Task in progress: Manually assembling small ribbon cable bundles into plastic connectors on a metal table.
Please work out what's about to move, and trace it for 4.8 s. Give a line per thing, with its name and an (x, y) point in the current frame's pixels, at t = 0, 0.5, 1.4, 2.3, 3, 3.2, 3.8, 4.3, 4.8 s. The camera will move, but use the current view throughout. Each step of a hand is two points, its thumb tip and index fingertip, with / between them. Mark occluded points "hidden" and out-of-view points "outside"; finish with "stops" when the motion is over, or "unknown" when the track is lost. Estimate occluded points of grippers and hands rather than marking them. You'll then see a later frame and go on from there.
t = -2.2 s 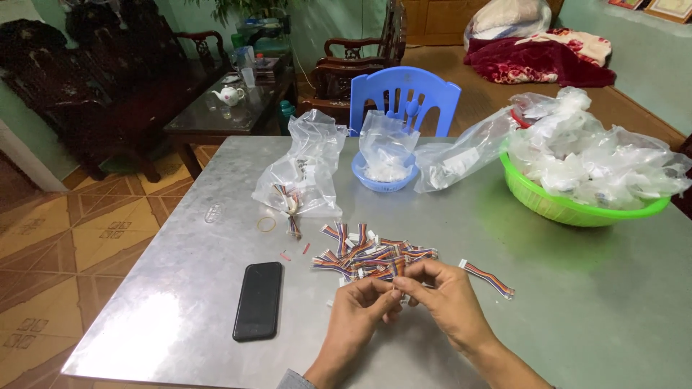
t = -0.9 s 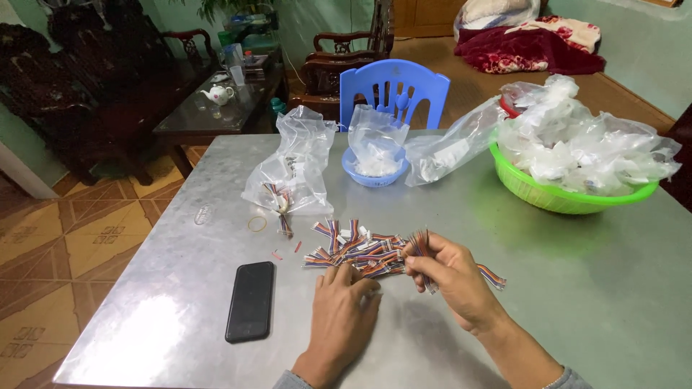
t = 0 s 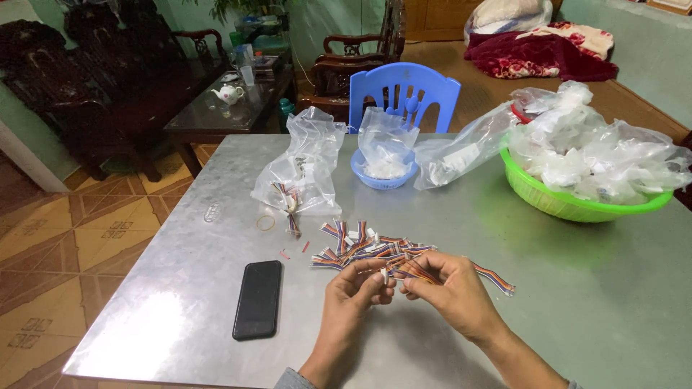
left hand: (382, 274)/(386, 265) (387, 279)/(390, 265) (390, 284)/(388, 272) (391, 287)/(392, 271) (394, 285)/(394, 268) (393, 285)/(393, 269) (390, 286)/(392, 271) (392, 282)/(391, 282) (391, 280)/(392, 282)

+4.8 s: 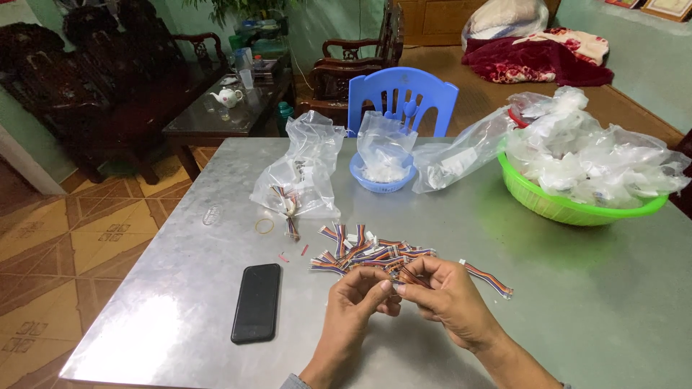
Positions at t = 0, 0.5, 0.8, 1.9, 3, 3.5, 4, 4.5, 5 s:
left hand: (390, 282)/(390, 285) (393, 286)/(393, 281) (393, 291)/(391, 274) (391, 290)/(390, 274) (395, 290)/(393, 275) (394, 287)/(393, 271) (392, 288)/(393, 273) (391, 283)/(391, 277) (391, 282)/(390, 283)

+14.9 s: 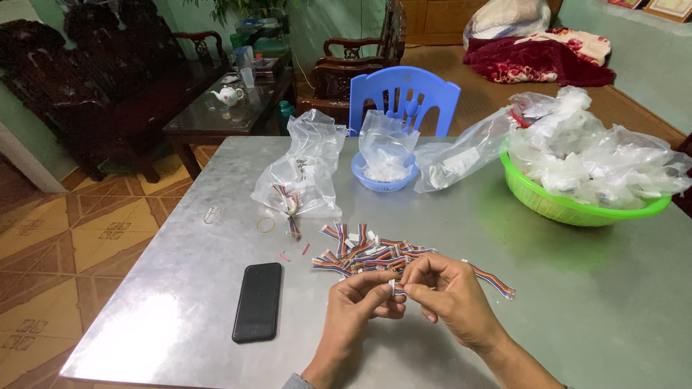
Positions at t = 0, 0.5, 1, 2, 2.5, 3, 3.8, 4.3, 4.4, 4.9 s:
multicolored ribbon cable: (401, 290) (399, 289) (466, 257) (499, 287) stops
small white plastic connector: (393, 287) (389, 282) (446, 259) hidden hidden hidden hidden hidden hidden hidden
multicolored ribbon cable: hidden hidden hidden (406, 261) (406, 264) (419, 264) (420, 260) (409, 266) (405, 271) (401, 277)
left hand: (391, 285)/(400, 277) (392, 287)/(395, 275) (376, 306)/(365, 290) (371, 299)/(373, 295) (377, 298)/(381, 301) (351, 291)/(357, 277) (357, 298)/(354, 285) (401, 308)/(388, 295) (402, 298)/(401, 285) (398, 298)/(402, 308)
right hand: (403, 286)/(411, 294) (398, 288)/(408, 292) (458, 261)/(465, 268) (403, 287)/(409, 284) (400, 276)/(407, 279) (417, 271)/(417, 276) (416, 268)/(420, 275) (406, 278)/(411, 286) (399, 285)/(403, 290) (397, 294)/(389, 293)

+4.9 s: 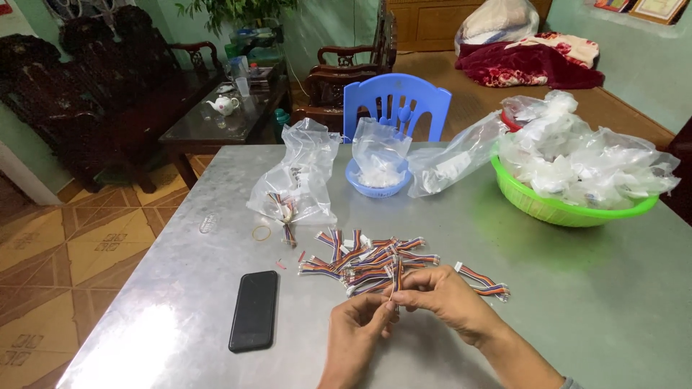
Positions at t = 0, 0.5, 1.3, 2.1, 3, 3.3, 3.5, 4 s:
multicolored ribbon cable: (396, 281) (397, 287) (385, 276) (391, 274) (394, 274) (419, 270) (420, 273) (415, 268)
left hand: (394, 302)/(397, 312) (399, 307)/(396, 317) (389, 298)/(387, 302) (386, 294)/(390, 303) (385, 295)/(394, 305) (386, 329)/(388, 309) (386, 323)/(391, 311) (381, 302)/(375, 305)
right hand: (391, 298)/(384, 297) (391, 290)/(403, 295) (385, 292)/(386, 298) (389, 290)/(391, 296) (389, 284)/(388, 276) (406, 267)/(408, 262) (402, 268)/(409, 277) (399, 277)/(402, 283)

